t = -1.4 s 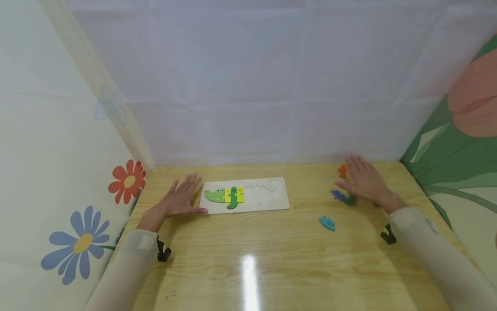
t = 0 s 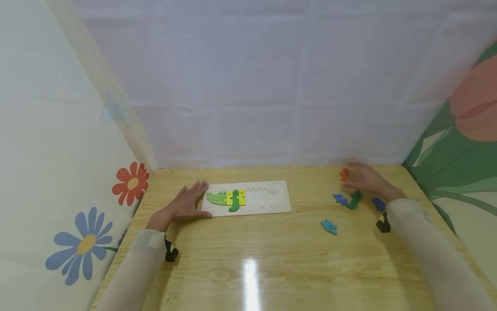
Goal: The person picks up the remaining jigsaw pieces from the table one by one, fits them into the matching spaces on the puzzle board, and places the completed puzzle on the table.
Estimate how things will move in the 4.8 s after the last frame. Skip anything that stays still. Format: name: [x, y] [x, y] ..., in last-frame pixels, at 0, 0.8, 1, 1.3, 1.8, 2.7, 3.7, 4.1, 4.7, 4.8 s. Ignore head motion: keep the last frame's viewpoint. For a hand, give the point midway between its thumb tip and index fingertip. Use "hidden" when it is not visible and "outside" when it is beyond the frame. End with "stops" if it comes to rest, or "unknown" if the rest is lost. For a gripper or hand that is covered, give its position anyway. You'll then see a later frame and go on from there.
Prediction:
orange puzzle piece: [345, 175] [345, 175] [345, 175] [345, 175] [344, 176] [344, 178] [337, 177] [333, 179] [325, 181] [323, 181]
right hand: [335, 175] [334, 175] [334, 176] [334, 176] [334, 178] [334, 180] [328, 178] [324, 179] [315, 182] [313, 182]

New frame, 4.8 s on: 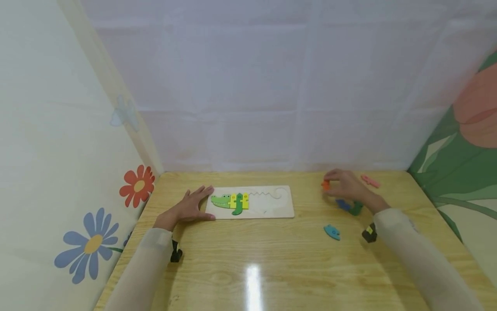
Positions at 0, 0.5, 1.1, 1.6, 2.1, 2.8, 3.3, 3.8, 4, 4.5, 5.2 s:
orange puzzle piece: [326, 186] [317, 188] [309, 188] [300, 191] [294, 194] [287, 195] [281, 197] [275, 197] [272, 197] [267, 198] [261, 200]
right hand: [316, 186] [307, 188] [299, 189] [291, 192] [285, 195] [276, 196] [271, 198] [264, 198] [261, 198] [256, 199] [250, 201]

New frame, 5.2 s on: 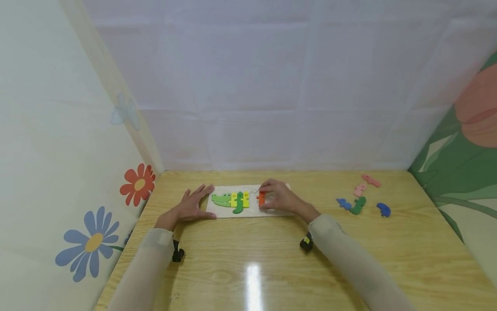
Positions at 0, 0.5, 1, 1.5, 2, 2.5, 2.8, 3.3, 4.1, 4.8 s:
orange puzzle piece: [262, 199] [259, 199] [255, 200] stops
right hand: [251, 200] [248, 200] [244, 201] [241, 200] stops

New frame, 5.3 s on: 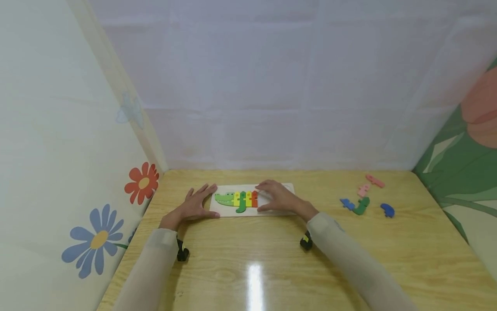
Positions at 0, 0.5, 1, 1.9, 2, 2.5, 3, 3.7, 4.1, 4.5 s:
right hand: [248, 199] [255, 199] [264, 198] [275, 195] [276, 194] [285, 194] [295, 194] [312, 191] [321, 191] [329, 192]

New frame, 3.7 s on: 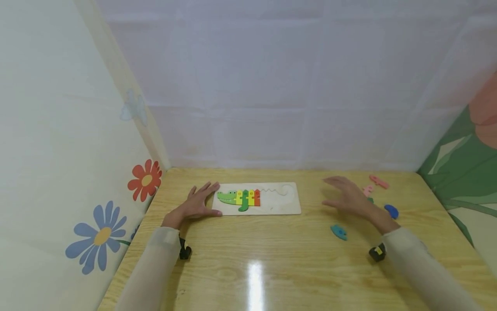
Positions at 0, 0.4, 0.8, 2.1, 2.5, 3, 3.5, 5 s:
right hand: [315, 191] [325, 191] [332, 192] [352, 189] [355, 190] [358, 189] [359, 188] [353, 189]

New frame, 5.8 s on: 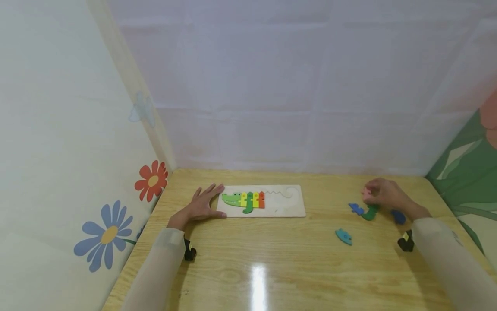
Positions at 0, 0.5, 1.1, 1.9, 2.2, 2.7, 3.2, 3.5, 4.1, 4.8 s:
light pink puzzle piece: [367, 194] [368, 193] [361, 193] [350, 195] [347, 196] [340, 197] [333, 199] [329, 199] [317, 199] [308, 197]
right hand: [357, 194] [357, 193] [353, 192] [341, 194] [337, 194] [331, 195] [324, 197] [319, 198] [308, 198] [299, 197]

